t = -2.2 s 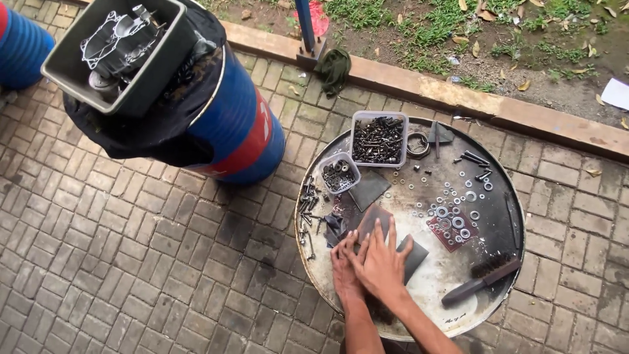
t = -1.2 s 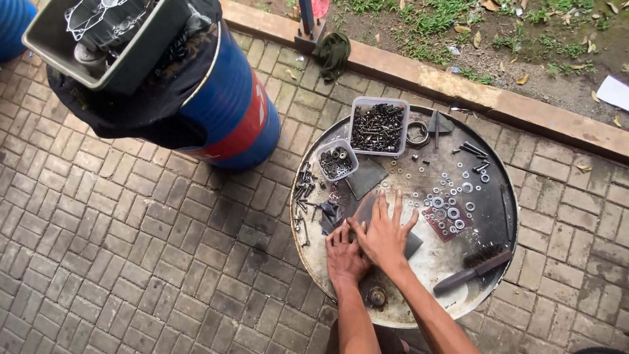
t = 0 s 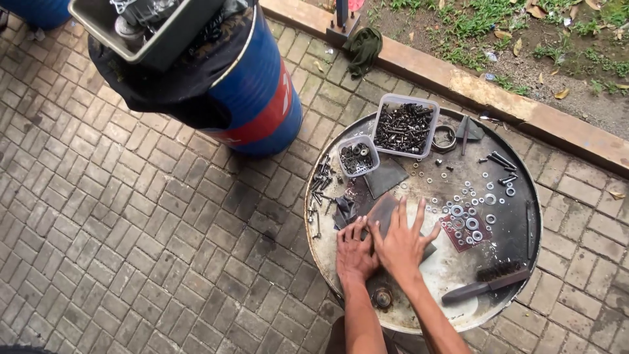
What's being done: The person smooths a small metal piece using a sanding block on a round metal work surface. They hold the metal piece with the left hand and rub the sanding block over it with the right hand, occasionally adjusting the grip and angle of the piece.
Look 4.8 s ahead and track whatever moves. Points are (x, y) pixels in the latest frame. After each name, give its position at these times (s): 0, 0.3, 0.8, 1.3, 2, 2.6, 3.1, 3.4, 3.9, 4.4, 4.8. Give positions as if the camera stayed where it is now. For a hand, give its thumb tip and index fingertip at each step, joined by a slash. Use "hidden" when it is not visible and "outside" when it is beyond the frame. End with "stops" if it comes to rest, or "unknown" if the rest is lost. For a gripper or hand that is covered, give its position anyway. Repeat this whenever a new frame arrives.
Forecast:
right hand: (375, 222)/(394, 209) (381, 217)/(399, 205) (392, 216)/(395, 219) (390, 218)/(394, 223) (384, 225)/(386, 227) (390, 218)/(389, 223) (398, 207)/(401, 211) (397, 207)/(402, 210) (384, 222)/(386, 226) (400, 209)/(402, 211) (389, 221)/(390, 224)

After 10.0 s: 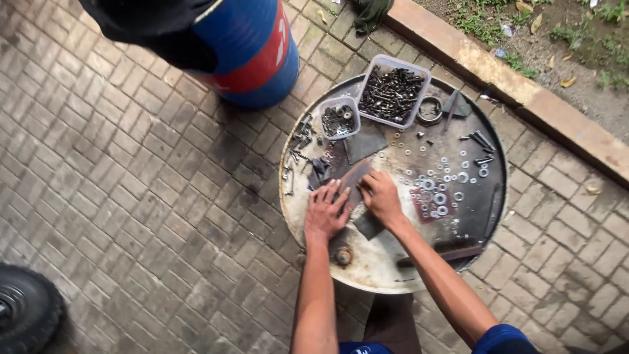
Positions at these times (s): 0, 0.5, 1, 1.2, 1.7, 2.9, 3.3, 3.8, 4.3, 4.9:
left hand: (347, 205)/(350, 189) (358, 204)/(346, 186) stops
right hand: (358, 186)/(363, 187) (370, 177)/(376, 178) (366, 183)/(374, 187) (368, 191)/(371, 189) (367, 179)/(370, 182) (371, 170)/(374, 172) (365, 182)/(368, 184) (369, 176)/(371, 176) (360, 197)/(366, 198) (359, 193)/(362, 194)

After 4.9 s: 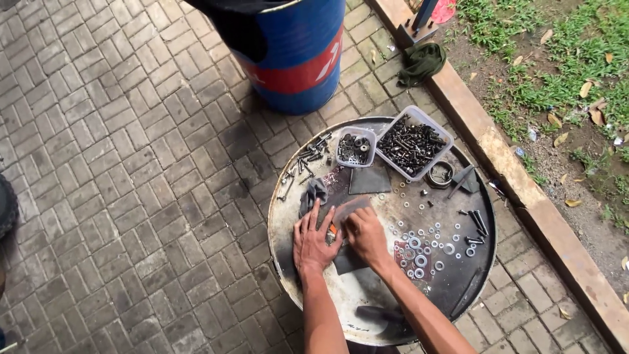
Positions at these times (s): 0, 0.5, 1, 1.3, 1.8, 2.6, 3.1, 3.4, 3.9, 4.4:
right hand: (346, 224)/(349, 226) (343, 223)/(345, 226) (361, 212)/(364, 215) (363, 210)/(366, 214) (340, 227)/(344, 231) (364, 208)/(365, 208) (353, 218)/(356, 223) (354, 221)/(357, 225) (357, 220)/(358, 222) (352, 234)/(356, 233)

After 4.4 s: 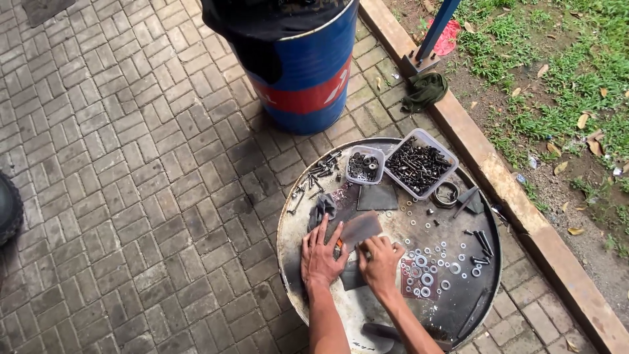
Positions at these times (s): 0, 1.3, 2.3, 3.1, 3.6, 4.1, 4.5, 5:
right hand: (359, 249)/(363, 249) (347, 264)/(361, 244) (328, 276)/(360, 256) (344, 241)/(367, 222) (346, 238)/(373, 214) (339, 243)/(366, 224) (341, 238)/(368, 230) (344, 243)/(367, 225)

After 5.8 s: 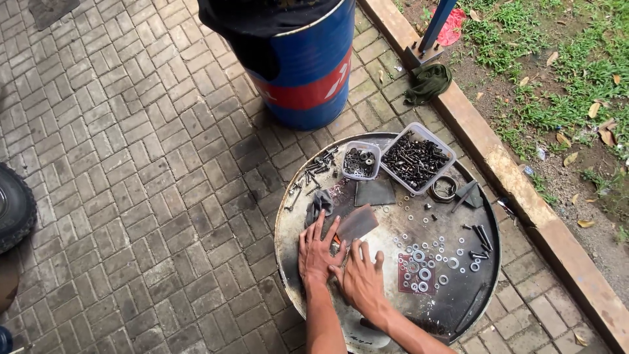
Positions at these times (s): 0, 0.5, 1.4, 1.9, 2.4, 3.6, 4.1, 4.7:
right hand: (333, 267)/(348, 243) (321, 267)/(352, 244) (356, 254)/(356, 242) (361, 258)/(361, 245) (361, 258)/(360, 243) (351, 249)/(358, 240) (348, 245)/(358, 239) (353, 224)/(366, 225)

